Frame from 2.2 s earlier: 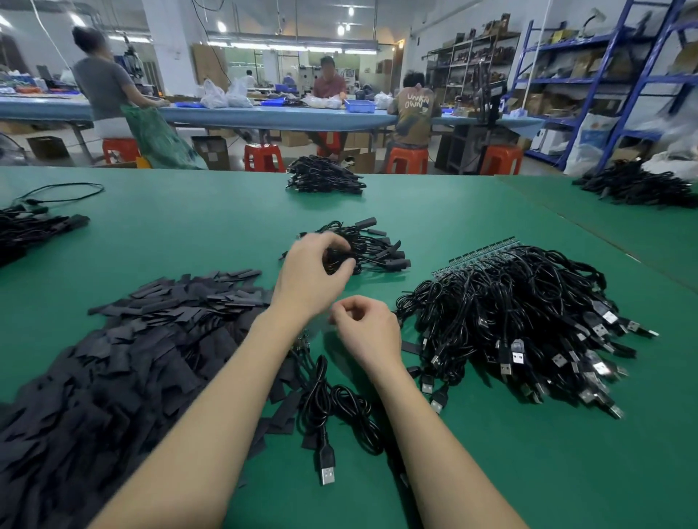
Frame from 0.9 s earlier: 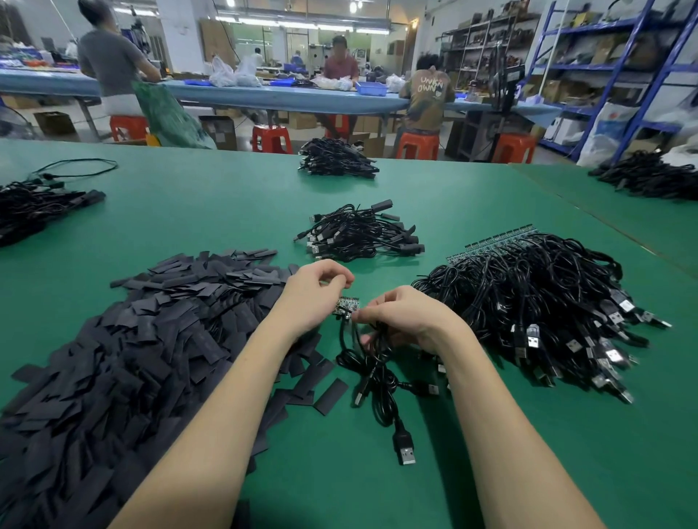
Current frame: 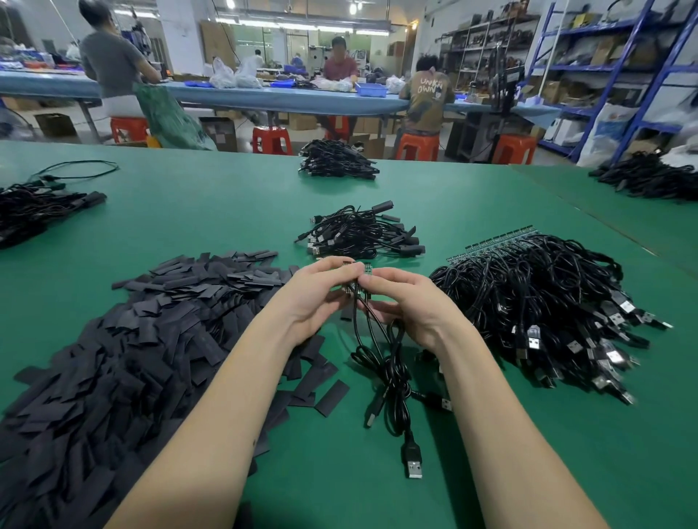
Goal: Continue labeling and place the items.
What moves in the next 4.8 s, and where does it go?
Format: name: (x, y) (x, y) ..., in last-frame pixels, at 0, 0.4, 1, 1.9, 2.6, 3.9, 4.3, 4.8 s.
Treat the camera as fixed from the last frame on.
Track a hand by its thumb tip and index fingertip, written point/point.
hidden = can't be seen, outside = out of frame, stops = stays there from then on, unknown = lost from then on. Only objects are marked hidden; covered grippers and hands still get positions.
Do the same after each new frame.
black coiled USB cable with circuit board: (394, 380) (392, 373) (391, 335) (359, 344) stops
black coiled USB cable with circuit board: (382, 362) (383, 368) (368, 367) (352, 362) stops
black coiled USB cable with circuit board: (373, 362) (374, 367) (352, 371) (356, 364) stops
flat black label sleeve: hidden hidden (347, 309) (350, 308) (380, 263) (402, 237) (400, 239) (396, 247)
left hand: (362, 271)/(360, 266) (362, 268)/(364, 265) (356, 288)/(354, 286) (341, 270)/(339, 266) (354, 255)/(357, 256) (369, 262)/(372, 269) stops
right hand: (356, 282)/(360, 276) (361, 276)/(362, 276) (404, 230)/(414, 231) (341, 315)/(346, 300) (386, 255)/(389, 251) (397, 240)/(396, 232) (396, 245)/(393, 236) (394, 251)/(389, 238)

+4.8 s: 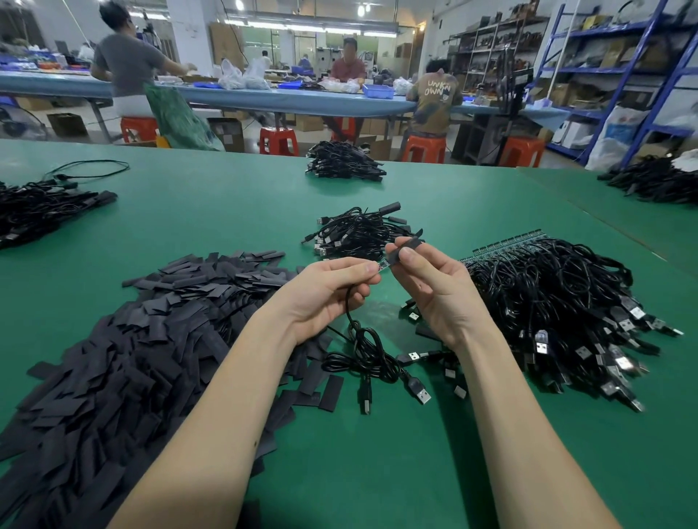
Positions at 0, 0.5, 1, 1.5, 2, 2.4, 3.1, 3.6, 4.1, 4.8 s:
flat black label sleeve: (404, 250) (403, 254) (402, 255) (412, 255) (404, 259) (407, 262) (399, 262) (393, 252) (389, 252) (393, 258)
left hand: (378, 269)/(382, 269) (379, 275)/(378, 274) (380, 268)/(368, 265) (386, 276)/(389, 269) (387, 278)/(388, 270) (392, 279)/(395, 267) (390, 279)/(389, 268) (387, 273)/(383, 263) (381, 275)/(379, 265) (387, 272)/(383, 267)
right hand: (402, 254)/(397, 240) (398, 264)/(394, 248) (395, 261)/(393, 248) (406, 257)/(403, 250) (397, 263)/(391, 256) (401, 263)/(394, 259) (394, 263)/(385, 256) (395, 248)/(397, 231) (388, 247)/(394, 232) (393, 252)/(400, 243)

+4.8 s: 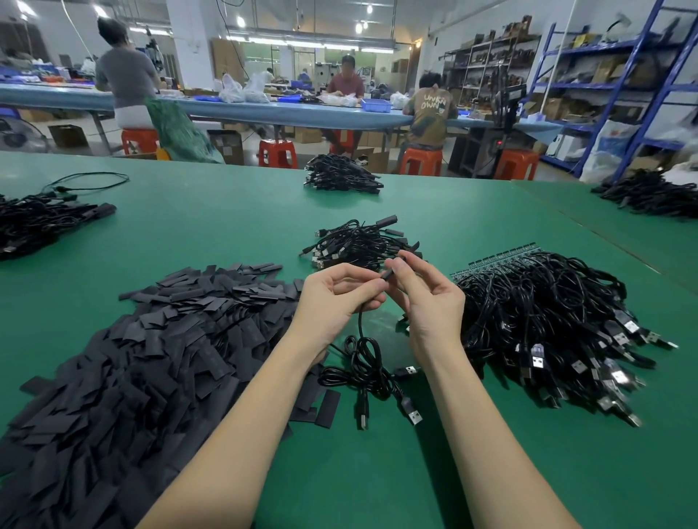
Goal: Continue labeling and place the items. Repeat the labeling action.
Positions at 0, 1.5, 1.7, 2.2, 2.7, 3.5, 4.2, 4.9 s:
black coiled USB cable with circuit board: (369, 360) (367, 262) (368, 257) (355, 256) (355, 256) hidden hidden hidden
black coiled USB cable with circuit board: (353, 377) (353, 377) (353, 377) (353, 377) (359, 387) (369, 383) (388, 388) (370, 356)
black coiled USB cable with circuit board: (359, 373) (359, 373) (359, 373) (359, 373) (367, 390) (360, 381) (378, 389) (365, 442)
flat black label sleeve: (389, 272) (417, 271) (413, 267) (410, 267) (410, 267) hidden hidden hidden
left hand: (383, 285)/(380, 280) (366, 272)/(362, 263) (367, 268)/(356, 255) (353, 282)/(360, 294) (325, 267)/(336, 289) (371, 287)/(368, 285) (365, 282)/(369, 283) (360, 280)/(359, 275)
right hand: (390, 265)/(397, 257) (389, 282)/(386, 284) (388, 282)/(383, 284) (384, 286)/(377, 287) (338, 346)/(341, 348) (369, 278)/(369, 274) (363, 279)/(362, 279) (363, 255)/(369, 258)

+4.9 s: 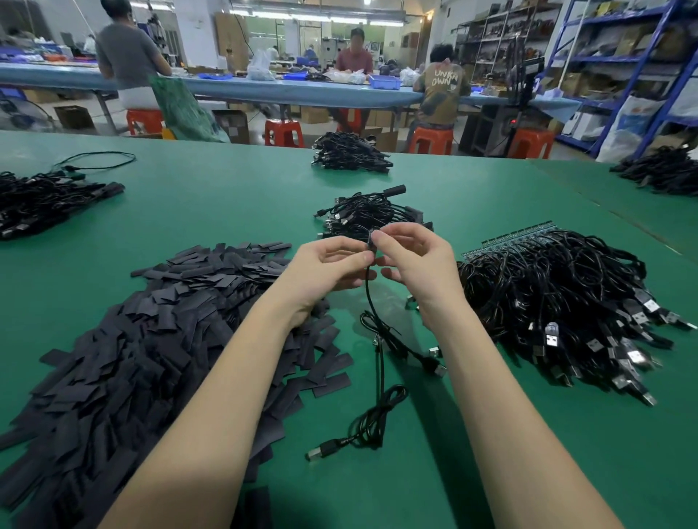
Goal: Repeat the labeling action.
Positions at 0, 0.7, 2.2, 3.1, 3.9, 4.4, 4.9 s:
black coiled USB cable with circuit board: (384, 330) (384, 342) (376, 333) (371, 331) (363, 330) (358, 329) (359, 325)
flat black label sleeve: hidden (340, 322) (401, 274) (411, 238) (413, 240) (409, 253) (410, 245)
left hand: (372, 257)/(371, 252) (363, 262)/(361, 258) (390, 270)/(395, 269) (375, 261)/(380, 258) (376, 265)/(379, 261) (374, 265)/(377, 262) (385, 259)/(378, 258)
right hand: (376, 231)/(382, 234) (347, 328)/(344, 327) (402, 238)/(369, 254) (416, 240)/(417, 232) (409, 242)/(409, 236) (409, 255)/(406, 243) (406, 251)/(402, 238)

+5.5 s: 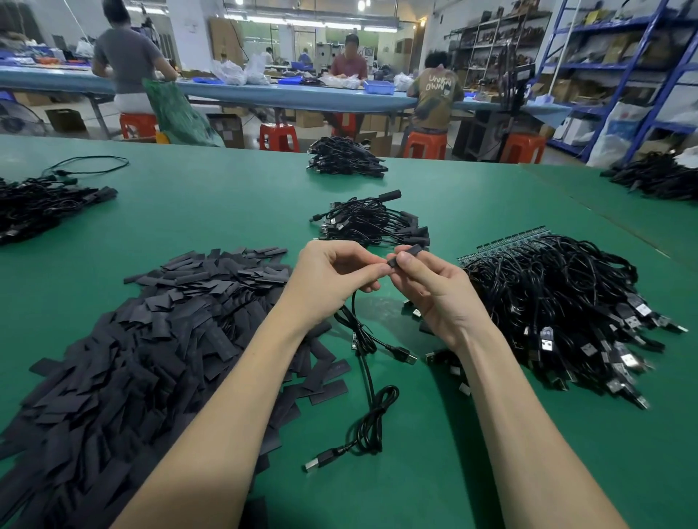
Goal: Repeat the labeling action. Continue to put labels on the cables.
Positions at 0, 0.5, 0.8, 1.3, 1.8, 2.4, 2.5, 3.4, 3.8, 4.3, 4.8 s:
black coiled USB cable with circuit board: (357, 328) (363, 330) (361, 331) (363, 326) (364, 327) (383, 302) (391, 277) (375, 245) (373, 248) (360, 246) (360, 246)
black coiled USB cable with circuit board: (372, 420) (372, 420) (372, 420) (372, 420) (372, 420) (372, 420) (372, 420) (372, 420) (372, 420) (368, 413) (335, 361)
flat black label sleeve: (405, 256) (405, 260) (400, 261) (395, 248) (394, 248) (417, 227) (439, 221) (419, 257) stops
left hand: (386, 269)/(386, 267) (387, 273)/(391, 264) (387, 275)/(388, 266) (385, 268)/(381, 259) (387, 269)/(381, 259) (404, 269)/(386, 246) (413, 296)/(399, 276) (355, 249)/(362, 241) (366, 264)/(363, 252) (352, 272)/(350, 276) (342, 264)/(337, 257)
right hand: (401, 258)/(395, 252) (405, 257)/(399, 255) (400, 259)/(393, 258) (397, 248)/(399, 229) (396, 246)/(399, 230) (420, 227)/(427, 220) (440, 218)/(448, 214) (450, 238)/(452, 240) (409, 254)/(401, 259) (349, 337)/(358, 325) (343, 316)/(338, 310)

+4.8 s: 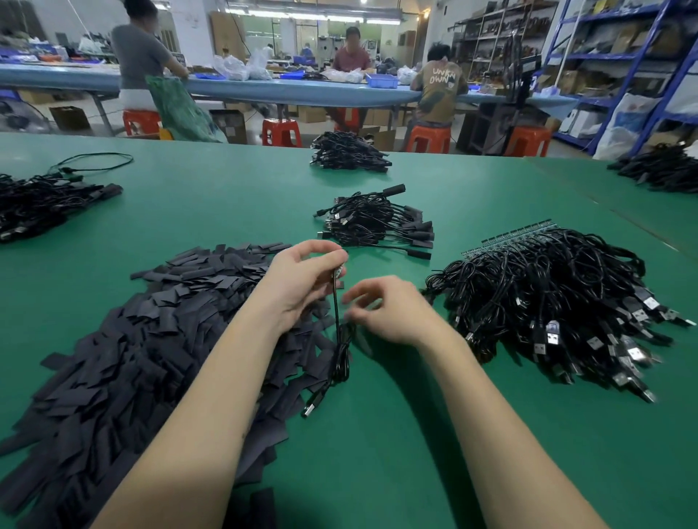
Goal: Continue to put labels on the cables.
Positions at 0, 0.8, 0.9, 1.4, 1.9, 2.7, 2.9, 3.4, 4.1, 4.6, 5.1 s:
black coiled USB cable with circuit board: (340, 354) (331, 348) (331, 346) (350, 329) (353, 335) (352, 338) (354, 339) (359, 333) (367, 331) (364, 329) (365, 326)
flat black label sleeve: hidden (356, 307) (362, 285) (386, 249) (418, 240) (413, 253) (408, 251) (419, 248) (410, 250) (400, 252) (397, 251)
left hand: (346, 258)/(341, 252) (348, 279)/(349, 265) (349, 274)/(350, 261) (364, 256)/(360, 246) (378, 263)/(375, 260) (381, 273)/(378, 267) (383, 270)/(378, 266) (389, 278)/(391, 268) (396, 269)/(397, 262) (391, 268)/(389, 263) (390, 265)/(385, 259)
right hand: (347, 311)/(342, 304) (348, 311)/(350, 311) (357, 290)/(356, 287) (377, 254)/(376, 243) (409, 240)/(411, 233) (409, 253)/(406, 241) (399, 252)/(400, 240) (414, 245)/(409, 246) (407, 238)/(411, 219) (396, 246)/(400, 228) (393, 246)/(399, 226)

